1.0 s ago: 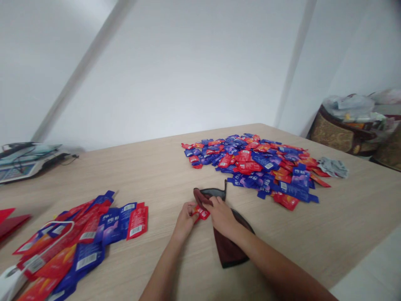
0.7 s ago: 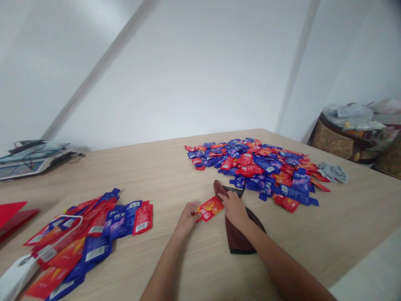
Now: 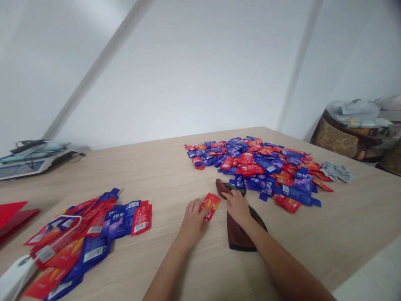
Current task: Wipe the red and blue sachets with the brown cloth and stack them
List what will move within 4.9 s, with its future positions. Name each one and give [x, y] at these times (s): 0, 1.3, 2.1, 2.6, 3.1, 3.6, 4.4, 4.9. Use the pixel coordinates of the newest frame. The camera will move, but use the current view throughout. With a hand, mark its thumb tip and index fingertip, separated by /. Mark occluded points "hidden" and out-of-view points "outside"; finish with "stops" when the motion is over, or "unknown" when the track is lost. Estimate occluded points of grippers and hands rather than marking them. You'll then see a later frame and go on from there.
brown cloth: [237, 227] [238, 222] [230, 210] [233, 218] [234, 227] [235, 221] [235, 227] [237, 221]
red sachet: [210, 206] [139, 210] stops
red sachet: [199, 163] [199, 163] [200, 164] [196, 165] [207, 195] [211, 205] [212, 207] [212, 203]
right hand: [230, 200]/[223, 193] [231, 193]/[225, 185] [225, 196]/[219, 188] [226, 195]/[219, 187] [224, 201]/[215, 195] [227, 198]/[217, 192] [225, 204]/[214, 195] [234, 198]/[224, 189]

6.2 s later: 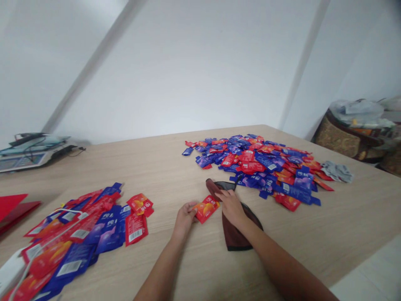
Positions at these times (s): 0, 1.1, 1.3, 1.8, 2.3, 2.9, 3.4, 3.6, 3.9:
brown cloth: [234, 226] [223, 235] [225, 232] [230, 226] [232, 220] [234, 218] [235, 216] [235, 223] [226, 228]
red sachet: [207, 208] hidden hidden [222, 188] [220, 203] [213, 200] [213, 200] [213, 198] [194, 204]
left hand: [199, 209]/[197, 204] [212, 229]/[215, 218] [211, 227]/[213, 215] [211, 224]/[215, 209] [224, 219]/[221, 204] [222, 228]/[216, 213] [221, 226]/[216, 212] [220, 226]/[217, 211] [209, 225]/[215, 220]
right hand: [223, 203]/[213, 194] [207, 213]/[196, 209] [212, 209]/[201, 203] [222, 199]/[214, 193] [223, 198]/[213, 193] [225, 197]/[216, 188] [230, 197]/[220, 190] [224, 199]/[214, 193] [216, 202]/[207, 195]

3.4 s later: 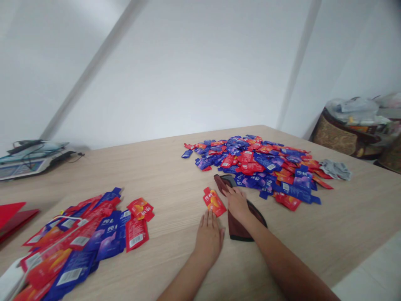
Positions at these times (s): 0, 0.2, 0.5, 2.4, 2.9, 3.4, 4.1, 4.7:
brown cloth: [236, 217] [236, 224] [227, 229] hidden [243, 224] [243, 224] [242, 225] [241, 222]
red sachet: [214, 201] [213, 199] [195, 206] [212, 196] [203, 201] [152, 206] [148, 204] [144, 202]
left hand: [222, 228]/[217, 214] [221, 228]/[218, 212] [210, 227]/[216, 221] [219, 230]/[218, 218] [212, 212]/[206, 200] [162, 212]/[157, 203] unknown
right hand: [230, 198]/[221, 191] [224, 201]/[215, 194] [216, 204]/[208, 197] unknown

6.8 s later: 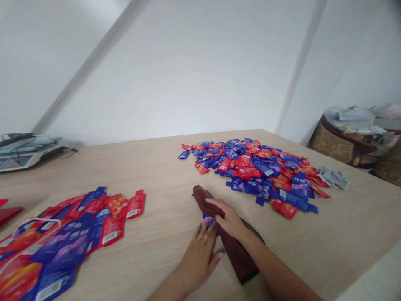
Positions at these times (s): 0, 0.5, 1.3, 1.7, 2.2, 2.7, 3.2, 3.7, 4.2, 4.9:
brown cloth: [231, 240] [228, 223] [228, 238] [230, 247] [231, 238] [232, 228] [232, 219] [222, 241] [223, 241] [228, 249]
blue sachet: [209, 221] [210, 218] [209, 225] [210, 232] [214, 213] [216, 219] [214, 219] [206, 221] [205, 221] [209, 231]
left hand: [219, 254]/[218, 228] [220, 260]/[220, 231] [217, 247]/[218, 227] [207, 234]/[204, 225] [206, 235]/[208, 222] [198, 220]/[198, 226] [207, 237]/[213, 221] [217, 252]/[209, 226] [217, 249]/[210, 225] [202, 234]/[204, 226]
right hand: [219, 218]/[207, 204] [218, 200]/[210, 192] [216, 216]/[204, 215] [217, 224]/[204, 223] unknown

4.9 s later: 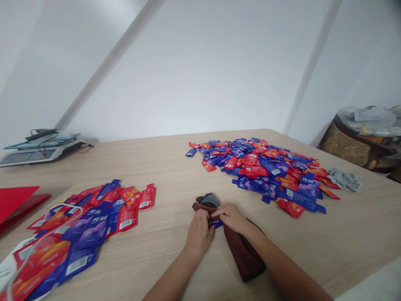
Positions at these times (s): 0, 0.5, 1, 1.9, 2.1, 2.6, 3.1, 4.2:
brown cloth: [234, 240] [244, 242] [237, 235] [228, 225] [229, 225] [229, 225] [229, 224] [222, 242]
blue sachet: [216, 222] [213, 206] [201, 203] [206, 204] [205, 203] [136, 207] [133, 217] [133, 217]
red sachet: [209, 166] [209, 166] [209, 166] [209, 166] [209, 166] [209, 166] [209, 166] [206, 193]
left hand: [208, 225]/[211, 218] [207, 222]/[208, 206] [204, 210]/[208, 220] [216, 227]/[211, 210] [213, 217]/[213, 202] [148, 212]/[146, 210] [205, 183]/[204, 176] [205, 231]/[205, 218]
right hand: [222, 215]/[210, 217] [227, 223]/[222, 231] unknown

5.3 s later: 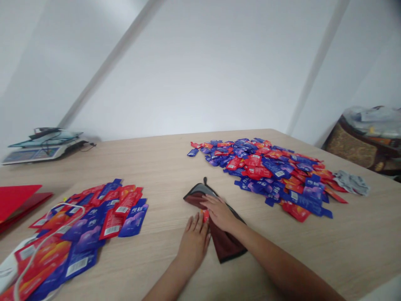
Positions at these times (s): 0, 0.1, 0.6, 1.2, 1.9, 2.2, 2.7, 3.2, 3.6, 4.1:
brown cloth: [221, 231] [220, 218] [231, 245] [242, 217] [238, 241] [233, 219] [233, 220] [234, 221] [244, 232] [242, 224]
red sachet: [206, 215] [206, 209] [212, 200] [207, 200] [220, 201] [219, 211] [218, 198] [218, 212] [215, 201] [199, 207]
left hand: [209, 235]/[209, 221] [209, 235]/[210, 221] [211, 233]/[211, 221] [208, 208]/[206, 209] [235, 248]/[232, 229] [235, 248]/[230, 227] [234, 248]/[233, 227] [234, 247]/[229, 227] [230, 239]/[230, 222] [210, 216]/[205, 204]
right hand: [210, 210]/[201, 204] [211, 199]/[205, 193] [221, 224]/[211, 228] [242, 201]/[237, 201] [228, 219]/[216, 220] [222, 199]/[213, 194] unknown

